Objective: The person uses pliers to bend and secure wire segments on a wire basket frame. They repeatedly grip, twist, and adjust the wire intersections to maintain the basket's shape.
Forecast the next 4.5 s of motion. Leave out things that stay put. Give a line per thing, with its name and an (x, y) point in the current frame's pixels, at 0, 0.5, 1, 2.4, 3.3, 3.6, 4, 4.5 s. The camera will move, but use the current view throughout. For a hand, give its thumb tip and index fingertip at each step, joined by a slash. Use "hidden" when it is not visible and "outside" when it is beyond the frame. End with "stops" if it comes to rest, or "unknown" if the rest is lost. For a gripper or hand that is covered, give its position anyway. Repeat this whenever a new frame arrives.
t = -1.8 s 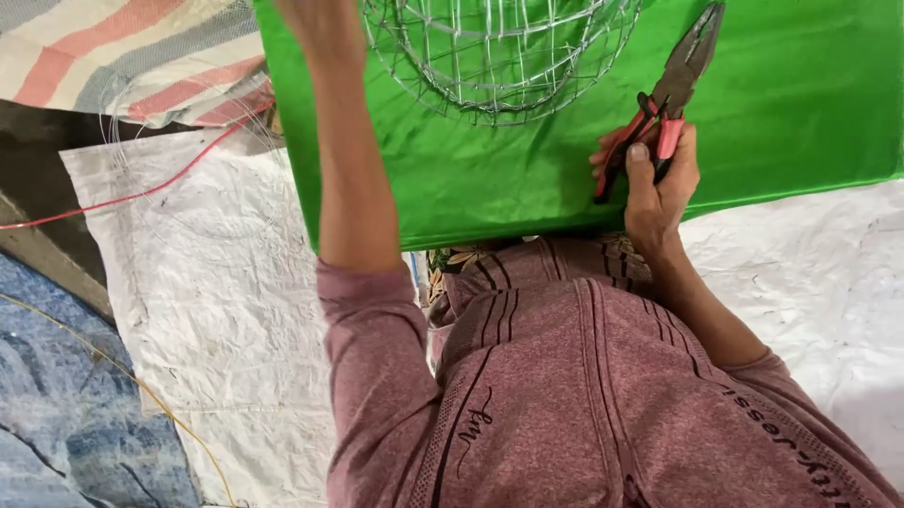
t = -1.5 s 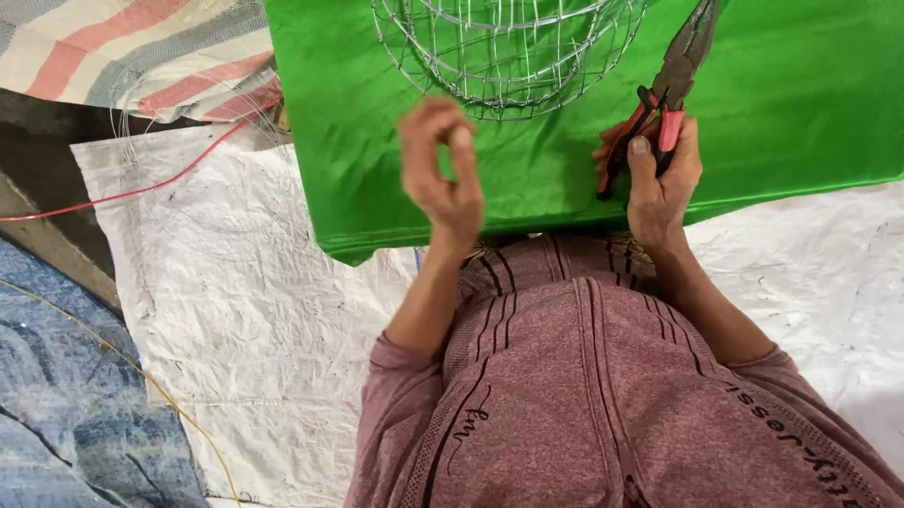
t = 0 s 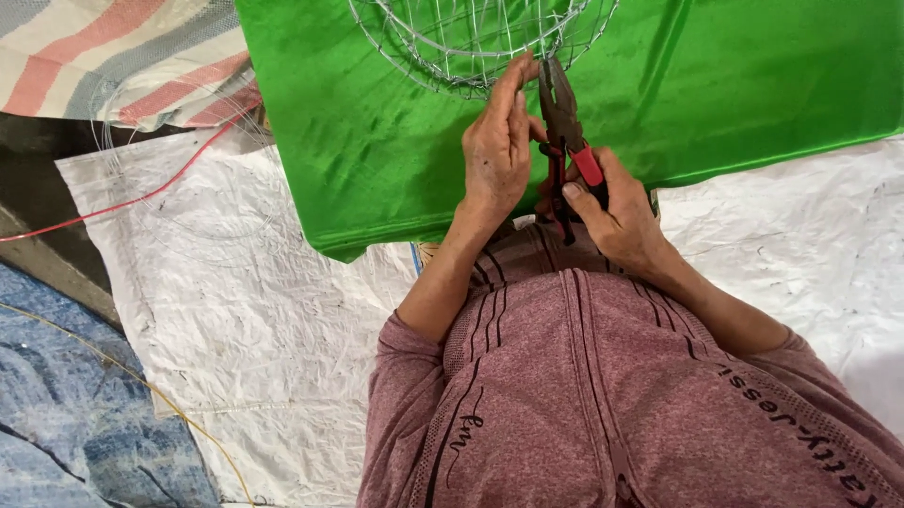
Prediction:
pliers with red and black handles: (568, 144) (569, 142) (564, 165) (535, 131) (507, 107) (517, 134) (557, 126) (553, 118)
wire basket frame: (483, 23) (476, 36) (482, 29) outside outside outside outside outside
left hand: (522, 104)/(520, 61) (525, 104)/(523, 63) (514, 123)/(506, 98) (453, 72)/(453, 55) (457, 57)/(451, 67) (451, 58)/(448, 65) (462, 60)/(452, 70) (462, 61)/(454, 68)
right hand: (569, 185)/(571, 172) (570, 181)/(571, 168) (565, 206)/(561, 193) (550, 179)/(527, 160) (523, 152)/(505, 145) (538, 173)/(514, 167) (575, 177)/(549, 157) (577, 165)/(548, 154)

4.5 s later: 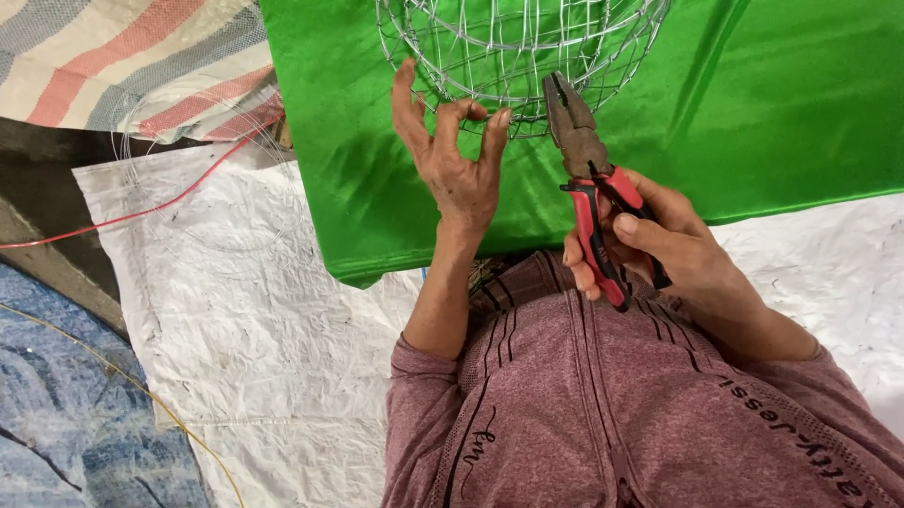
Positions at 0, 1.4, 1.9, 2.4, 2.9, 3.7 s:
pliers with red and black handles: (590, 175) (535, 175) (506, 140) (498, 123) (504, 124) (608, 185)
wire basket frame: (523, 40) hidden (535, 21) (544, 25) (542, 31) (544, 23)
right hand: (615, 224)/(583, 208) (558, 219)/(536, 209) (532, 186)/(504, 174) (523, 170)/(498, 165) (526, 168)/(503, 166) (629, 235)/(605, 227)

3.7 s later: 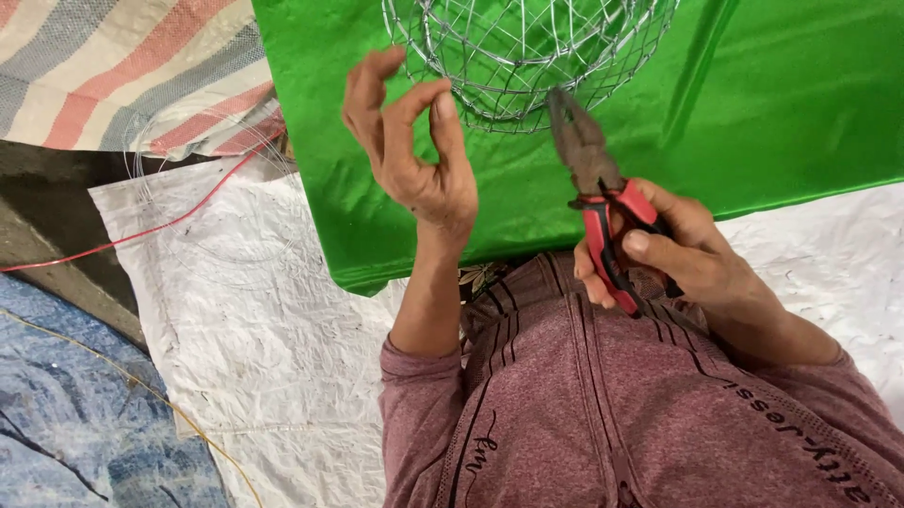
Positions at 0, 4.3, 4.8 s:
pliers with red and black handles: (602, 192) (731, 97) (682, 132)
right hand: (624, 240)/(601, 233) (728, 160)/(705, 148) (690, 198)/(676, 178)

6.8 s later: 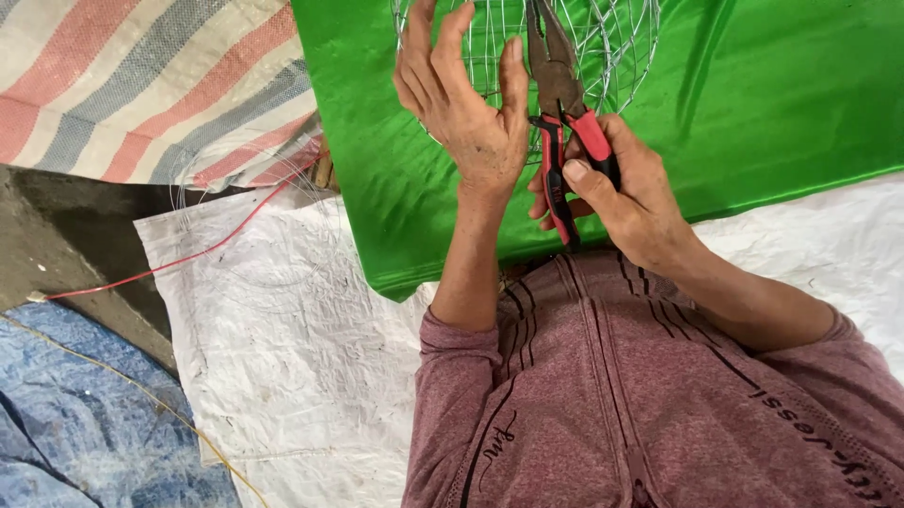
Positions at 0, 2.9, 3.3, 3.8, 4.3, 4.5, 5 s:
pliers with red and black handles: (562, 116) (652, 67) (643, 60) (648, 44) (632, 51) (623, 56) (693, 18)
wire basket frame: (525, 51) (550, 14) outside outside outside outside outside
left hand: (513, 48)/(469, 15) outside outside outside outside outside outside
right hand: (568, 167)/(568, 159) (682, 115)/(653, 117) (672, 106)/(662, 116) (674, 89)/(662, 107) (659, 100)/(644, 107) (646, 101)/(633, 108) (699, 77)/(676, 77)

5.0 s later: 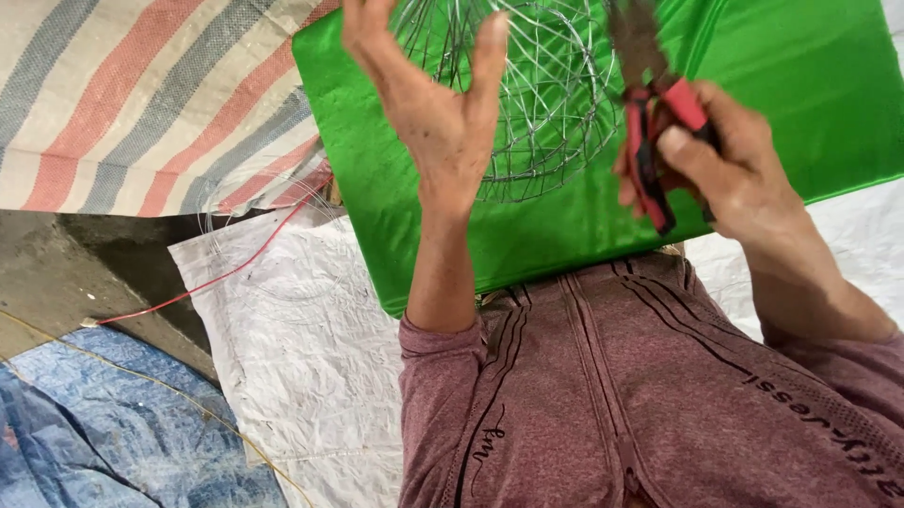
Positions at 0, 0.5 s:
left hand: (500, 23)/outside (481, 81)/(408, 43)
right hand: (657, 142)/(639, 138) (647, 130)/(647, 121)

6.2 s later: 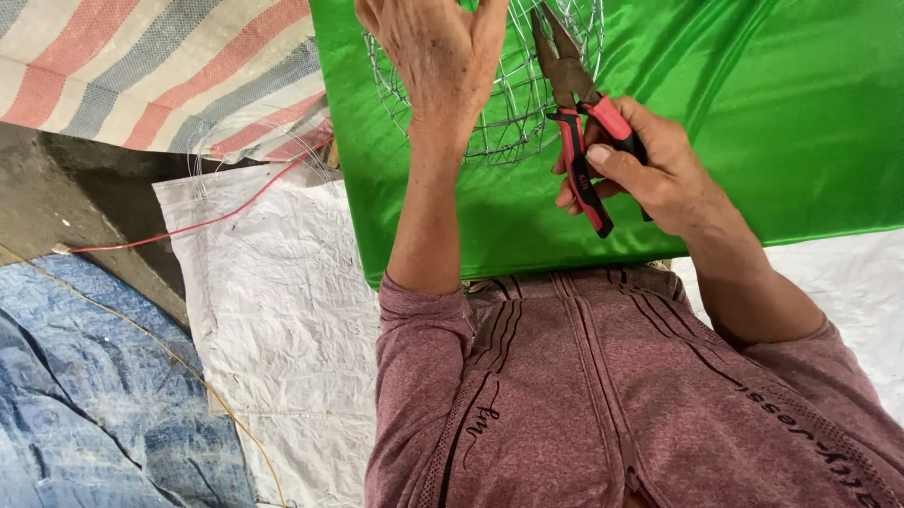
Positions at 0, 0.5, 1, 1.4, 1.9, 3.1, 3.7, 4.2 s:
pliers with red and black handles: (579, 107) (566, 100) (604, 122) (590, 157) (530, 181) (486, 163) (503, 199) (588, 194)
wire basket frame: hidden hidden (494, 37) (486, 57) (486, 57) (482, 81) (482, 85) (487, 86)
right hand: (591, 152)/(584, 143) (571, 138)/(568, 133) (602, 165)/(594, 154) (592, 197)/(587, 183) (544, 219)/(528, 206) (503, 197)/(485, 190) (523, 234)/(503, 222) (602, 234)/(588, 226)

